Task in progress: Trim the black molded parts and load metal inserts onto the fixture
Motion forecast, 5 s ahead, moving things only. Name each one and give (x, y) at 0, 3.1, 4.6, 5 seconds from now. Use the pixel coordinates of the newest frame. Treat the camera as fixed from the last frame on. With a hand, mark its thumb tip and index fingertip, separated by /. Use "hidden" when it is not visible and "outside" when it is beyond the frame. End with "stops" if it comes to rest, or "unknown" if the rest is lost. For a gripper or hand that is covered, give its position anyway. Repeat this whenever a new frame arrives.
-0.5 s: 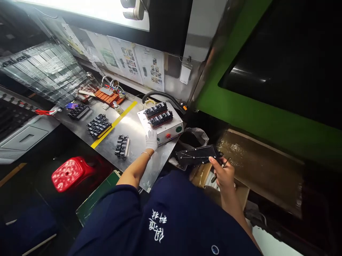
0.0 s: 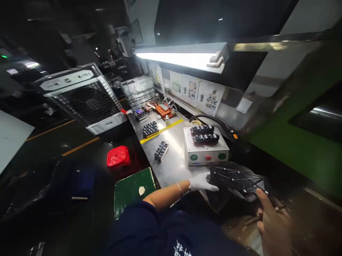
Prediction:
long black molded plastic part: (238, 181) (133, 171) (118, 169) (98, 169)
small trimming knife: (266, 215) (156, 175) (139, 177) (152, 185)
left hand: (217, 174)/(214, 169) (131, 176)/(133, 169) (131, 164)/(122, 161) (116, 161)/(106, 157)
right hand: (248, 185)/(254, 190) (141, 177)/(148, 172) (134, 178)/(135, 179) (147, 177)/(147, 181)

